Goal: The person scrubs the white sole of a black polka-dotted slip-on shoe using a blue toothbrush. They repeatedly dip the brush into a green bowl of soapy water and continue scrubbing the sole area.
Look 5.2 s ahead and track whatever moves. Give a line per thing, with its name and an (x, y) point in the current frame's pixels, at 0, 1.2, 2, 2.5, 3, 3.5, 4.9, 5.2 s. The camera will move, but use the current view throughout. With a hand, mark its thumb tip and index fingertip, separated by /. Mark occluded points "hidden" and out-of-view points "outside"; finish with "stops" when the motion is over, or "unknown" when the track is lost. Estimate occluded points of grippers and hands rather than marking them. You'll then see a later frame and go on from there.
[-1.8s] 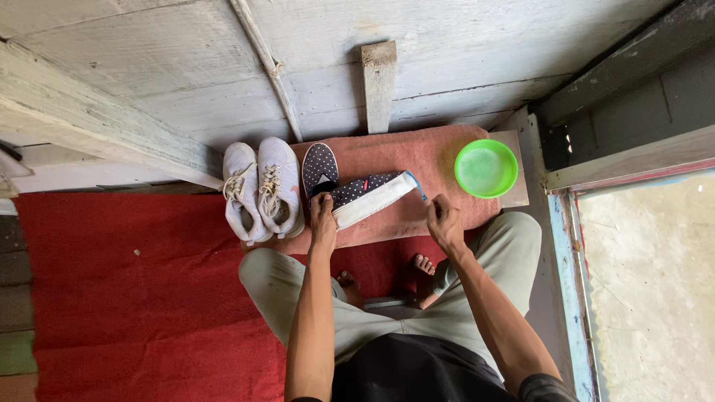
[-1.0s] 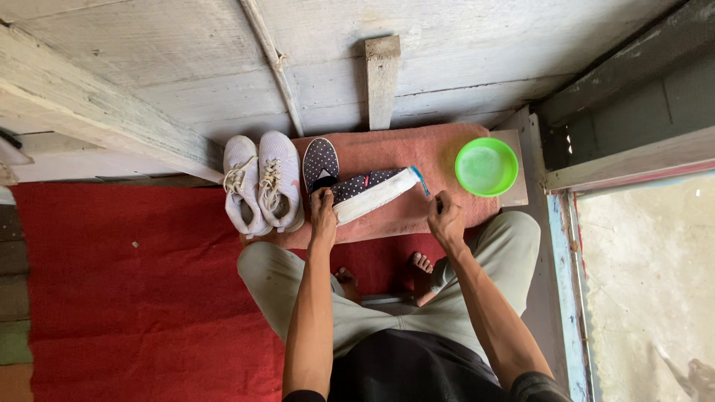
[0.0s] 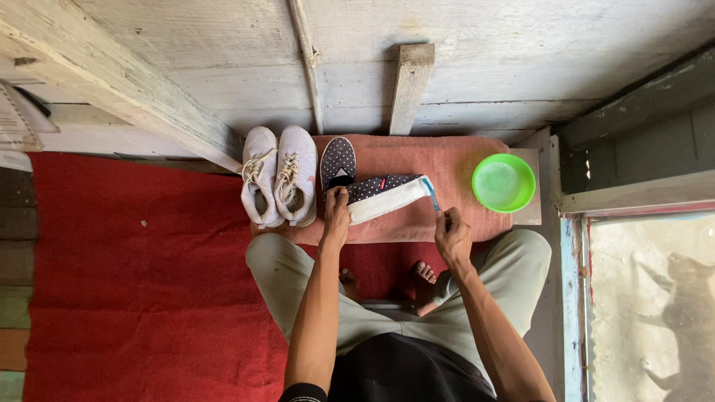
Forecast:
right hand: (441, 213)/(442, 219) (450, 213)/(447, 216) (432, 216)/(428, 218) (433, 217)/(435, 220) (442, 215)/(444, 217) (439, 216)/(441, 218) (438, 217)/(439, 219) (429, 220)/(433, 222)

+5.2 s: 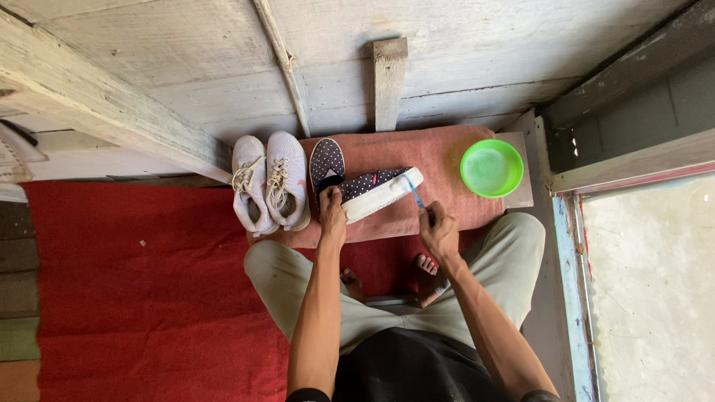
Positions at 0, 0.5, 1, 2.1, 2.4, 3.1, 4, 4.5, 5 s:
blue toothbrush: (419, 201) (411, 208) (411, 204) (397, 211) (368, 226) (379, 216) (389, 213) (396, 212) (395, 210)
left hand: (335, 187)/(334, 186) (351, 177)/(352, 175) (348, 176)/(349, 173) (336, 183)/(338, 183) (335, 183)/(337, 182) (334, 182)/(337, 182) (335, 182)/(338, 183) (333, 189)/(336, 189) (335, 181)/(338, 181)
right hand: (421, 212)/(425, 213) (417, 220)/(419, 222) (416, 217)/(419, 219) (404, 227)/(406, 226) (377, 241)/(380, 241) (384, 229)/(388, 231) (398, 226)/(400, 228) (402, 225)/(406, 229) (402, 224)/(406, 225)

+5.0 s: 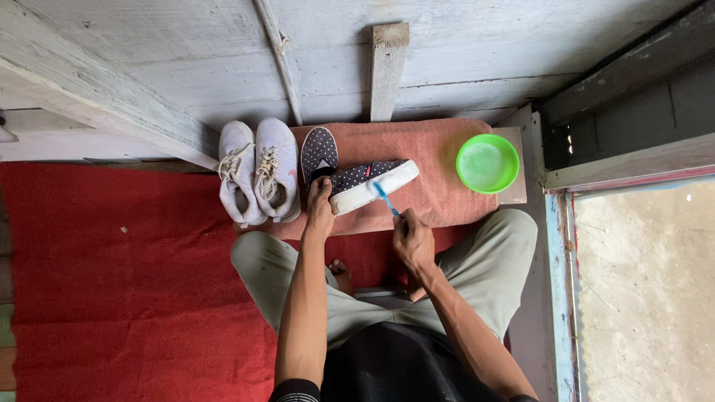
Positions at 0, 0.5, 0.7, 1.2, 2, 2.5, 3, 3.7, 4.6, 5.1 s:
blue toothbrush: (390, 205) (403, 199) (395, 201) (393, 205) (407, 198) (400, 202) (418, 191) (426, 191) (431, 183) (421, 189)
right hand: (397, 220)/(401, 221) (408, 213)/(412, 213) (402, 216)/(405, 217) (400, 220)/(403, 221) (412, 211)/(416, 213) (406, 217)/(410, 216) (421, 205)/(425, 207) (429, 204)/(430, 204) (435, 194)/(433, 197) (420, 198)/(432, 204)

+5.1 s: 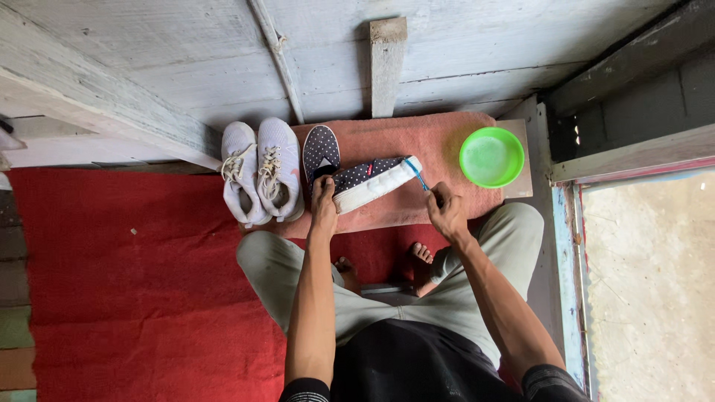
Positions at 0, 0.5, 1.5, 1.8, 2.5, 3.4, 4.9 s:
right hand: (422, 192)/(434, 198) (435, 188)/(435, 190) (433, 194)/(432, 196) (441, 188)/(441, 190) (436, 191)/(437, 192) (433, 192)/(439, 194) (426, 198)/(429, 201)

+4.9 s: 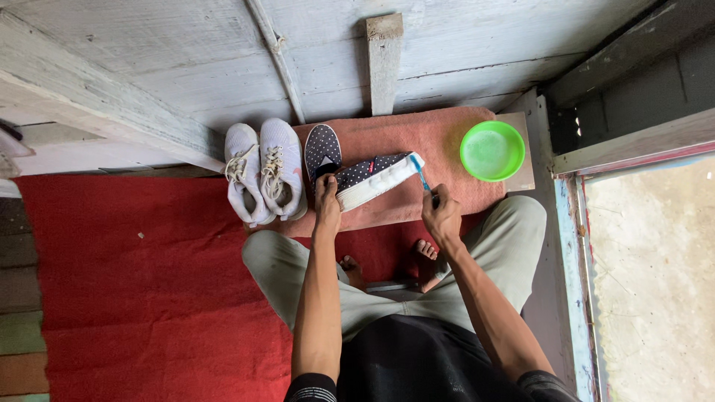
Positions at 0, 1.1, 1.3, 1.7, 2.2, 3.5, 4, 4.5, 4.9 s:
blue toothbrush: (423, 181) (419, 185) (412, 187) (414, 184) (401, 192) (406, 200) (393, 205) (413, 194) (395, 203)
left hand: (329, 175)/(331, 173) (330, 175)/(332, 174) (329, 175)/(330, 173) (329, 176)/(331, 175) (330, 175)/(332, 174) (351, 166)/(353, 164) stops
right hand: (426, 194)/(430, 197) (422, 198)/(425, 200) (417, 200)/(420, 202) (417, 198)/(420, 200) (406, 206)/(411, 207) (411, 215)/(412, 216) (398, 220)/(402, 221) (418, 211)/(419, 213) (402, 221)/(406, 222)

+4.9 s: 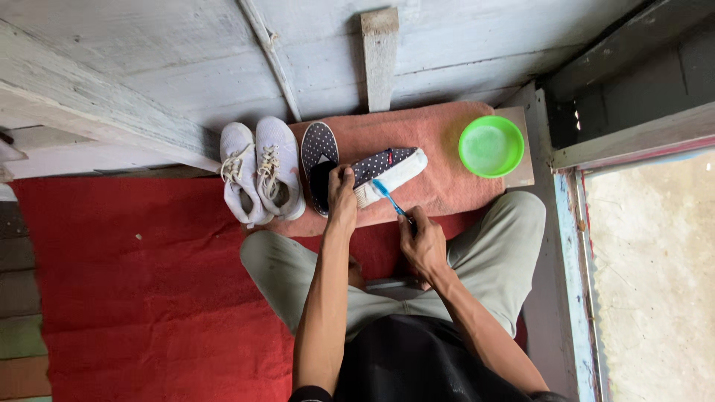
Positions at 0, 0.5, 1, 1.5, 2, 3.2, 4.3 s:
blue toothbrush: (393, 202) (389, 208) (397, 193) (401, 192) (389, 198) (407, 190) (419, 181)
left hand: (349, 168)/(349, 166) (346, 168)/(347, 167) (337, 168)/(338, 167) (330, 170)/(330, 168) stops
right hand: (401, 220)/(405, 220) (396, 224)/(400, 223) (404, 210)/(408, 210) (406, 207)/(410, 207) (396, 212)/(399, 214) (414, 204)/(417, 205) (425, 195)/(429, 195)

